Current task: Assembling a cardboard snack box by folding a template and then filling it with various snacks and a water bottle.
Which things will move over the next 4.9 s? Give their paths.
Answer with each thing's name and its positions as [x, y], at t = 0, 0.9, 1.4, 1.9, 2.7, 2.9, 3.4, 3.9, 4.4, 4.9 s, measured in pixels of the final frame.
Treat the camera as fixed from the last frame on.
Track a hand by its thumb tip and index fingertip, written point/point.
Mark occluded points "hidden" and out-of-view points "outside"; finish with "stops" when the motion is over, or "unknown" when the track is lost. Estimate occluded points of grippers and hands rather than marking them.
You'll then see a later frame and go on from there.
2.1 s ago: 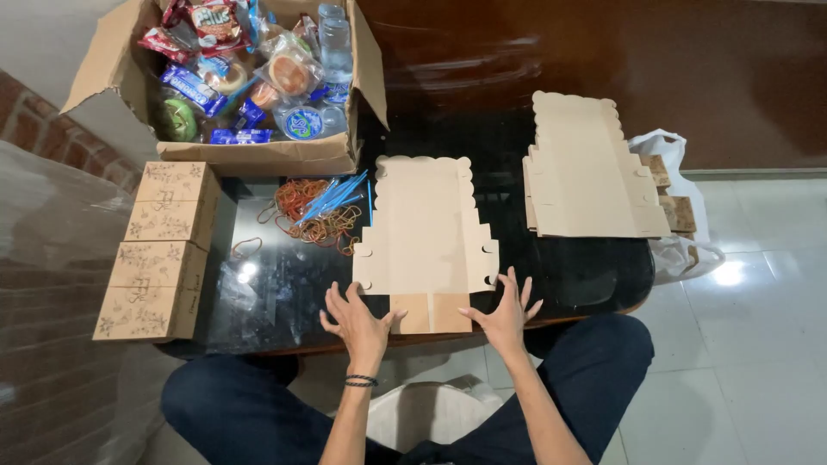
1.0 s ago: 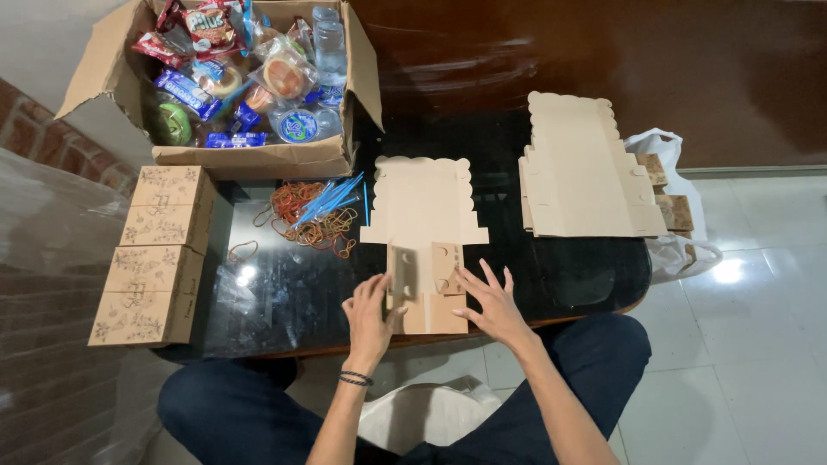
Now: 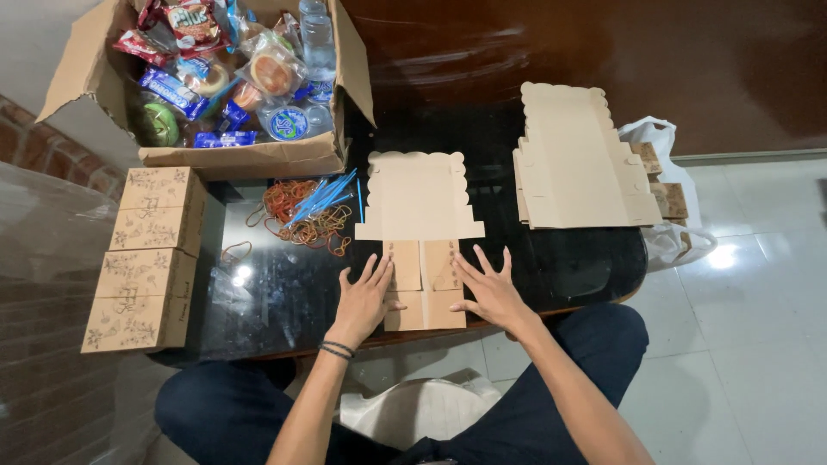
scalloped cardboard snack box template: [420, 240] [424, 272] [421, 272] [421, 269] [421, 267] [420, 267] [421, 264] [423, 276] [422, 313] [422, 314]
left hand: [404, 305]/[391, 265] [400, 312]/[400, 310] [394, 314]/[350, 281] [394, 311]/[371, 273] [398, 309]/[383, 268] [397, 307]/[384, 261] [386, 298]/[383, 237] [400, 319]/[387, 272] [390, 316]/[388, 311] [390, 305]/[366, 286]
right hand: [449, 310]/[455, 265] [452, 311]/[457, 316] [453, 301]/[497, 262] [451, 302]/[480, 260] [451, 302]/[457, 263] [453, 303]/[455, 254] [451, 305]/[452, 234] [450, 293]/[457, 261] [456, 302]/[455, 297] [450, 295]/[482, 270]

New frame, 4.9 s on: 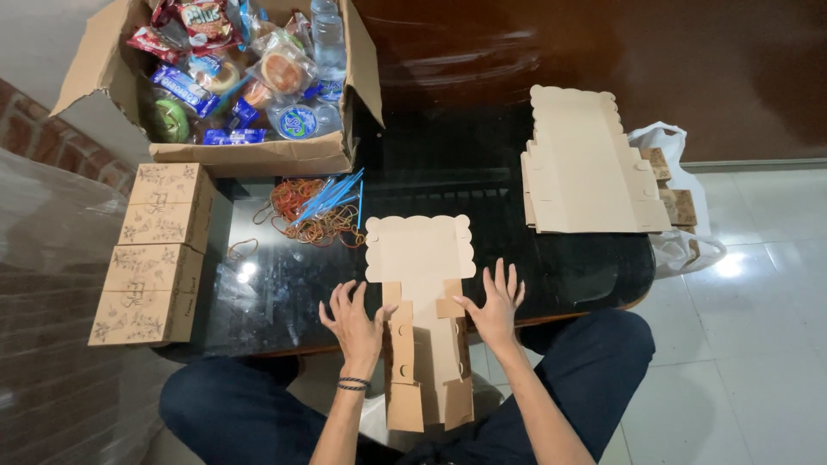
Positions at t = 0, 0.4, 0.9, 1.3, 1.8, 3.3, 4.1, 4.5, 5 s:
scalloped cardboard snack box template: [424, 315] [425, 316] [424, 316] [425, 317] [423, 313] [423, 301] [421, 253] [420, 235] [420, 245]
left hand: [392, 305]/[368, 286] [392, 309]/[370, 285] [395, 306]/[364, 269] [397, 309]/[384, 270] [395, 304]/[387, 261] [389, 290]/[390, 265] [398, 241]/[388, 230] [389, 218]/[384, 203] [409, 352]/[398, 320]
right hand: [452, 296]/[484, 272] [453, 296]/[474, 274] [455, 297]/[465, 276] [455, 298]/[459, 277] [452, 297]/[455, 261] [455, 284]/[453, 267] [452, 236]/[449, 227] [450, 215]/[451, 199] [455, 342]/[462, 314]

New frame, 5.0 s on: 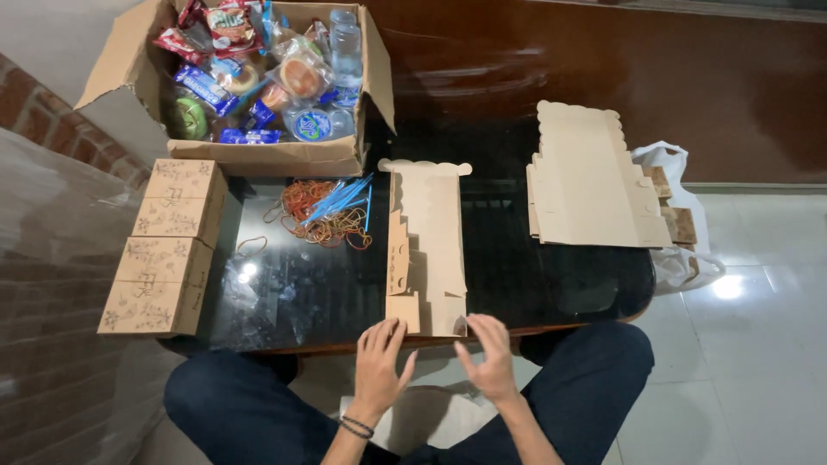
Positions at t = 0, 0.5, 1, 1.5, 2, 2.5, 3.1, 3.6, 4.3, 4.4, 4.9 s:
left hand: [413, 353]/[403, 321] [402, 335]/[404, 318] [397, 337]/[403, 308] [407, 328]/[404, 317] [404, 340]/[396, 297] [400, 340]/[397, 298] [398, 313]/[397, 298] [404, 301]/[411, 302] [404, 285]/[384, 264] [405, 285]/[391, 261] [398, 290]/[400, 273]
right hand: [458, 345]/[467, 318] [454, 339]/[453, 307] [458, 337]/[464, 305] [453, 337]/[453, 302] [449, 339]/[448, 286] [446, 337]/[445, 296] [460, 303]/[454, 292] [452, 303]/[449, 297] [440, 280]/[467, 260] [441, 280]/[467, 260] [385, 329]/[390, 286]

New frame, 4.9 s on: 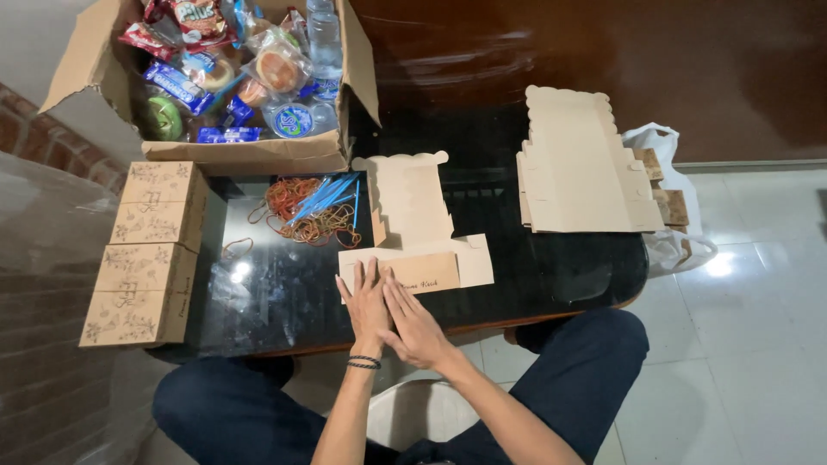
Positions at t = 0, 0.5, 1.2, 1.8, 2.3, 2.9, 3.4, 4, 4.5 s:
scalloped cardboard snack box template: [413, 235] [414, 238] [415, 254] [419, 259] [421, 257] [421, 254] [421, 266] [422, 305] [421, 319]
left hand: [391, 288]/[391, 271] [395, 283]/[393, 270] [395, 308]/[394, 291] [418, 328]/[421, 314] [420, 324]/[422, 310] [418, 313]/[382, 261] [414, 312]/[377, 259] [430, 324]/[417, 322] [433, 379]/[421, 372]
right hand: [377, 329]/[382, 285] [412, 301]/[435, 265] [443, 313]/[464, 279] [445, 244]/[462, 222] [464, 240]/[457, 227] [454, 246]/[460, 250] [466, 246]/[470, 265] [454, 299]/[449, 288] [464, 320]/[442, 305]

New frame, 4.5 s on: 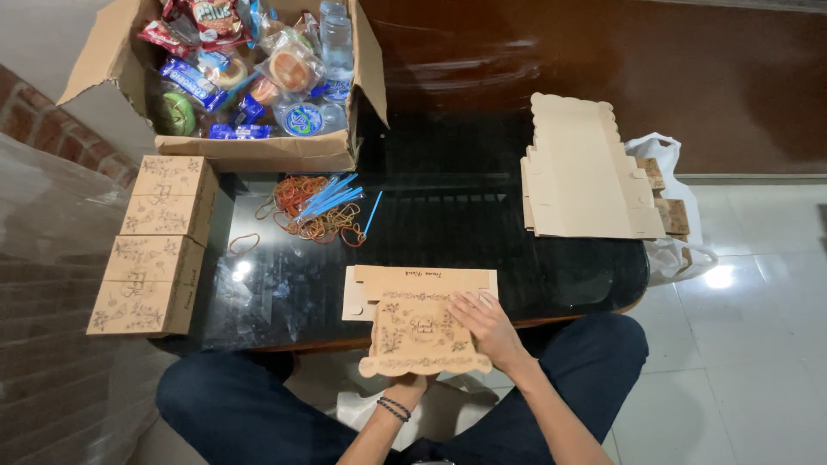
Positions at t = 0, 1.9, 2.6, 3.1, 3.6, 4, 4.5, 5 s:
scalloped cardboard snack box template: [424, 318] [421, 321] [419, 308] [425, 281] [425, 291] stops
left hand: [435, 378]/[422, 370] [418, 449]/[409, 419] [429, 351]/[426, 318] [442, 361]/[433, 325] [442, 349]/[435, 322] [447, 350]/[432, 318] [441, 344]/[433, 304] [430, 333]/[424, 305]
right hand: [467, 319]/[445, 304] [374, 323]/[388, 287] [464, 328]/[451, 316] [463, 215]/[460, 212] [458, 272]/[446, 259] [458, 294]/[445, 277] [440, 312]/[436, 286] [434, 320]/[439, 286]

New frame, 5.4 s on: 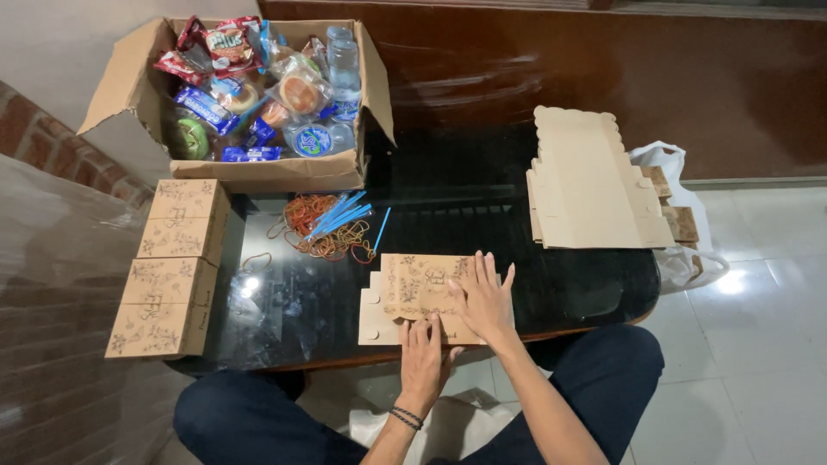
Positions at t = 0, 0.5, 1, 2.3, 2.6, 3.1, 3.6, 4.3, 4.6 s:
scalloped cardboard snack box template: [435, 300] [434, 298] [433, 295] [436, 265] [436, 264] [431, 275] [430, 275] [430, 272] [426, 269]
left hand: [458, 349]/[434, 314] [458, 348]/[435, 317] [453, 349]/[438, 326] [447, 260]/[430, 234] [443, 272]/[435, 245] [443, 356]/[433, 323] [442, 341]/[401, 309] [497, 320]/[471, 320] [486, 320]/[476, 328]
right hand: [453, 285]/[473, 259] [413, 276]/[423, 253] [385, 285]/[387, 258] [470, 308]/[482, 286] [467, 310]/[480, 292] [472, 359]/[469, 334] [480, 323]/[482, 317] [506, 319]/[515, 306] [502, 318]/[501, 318]

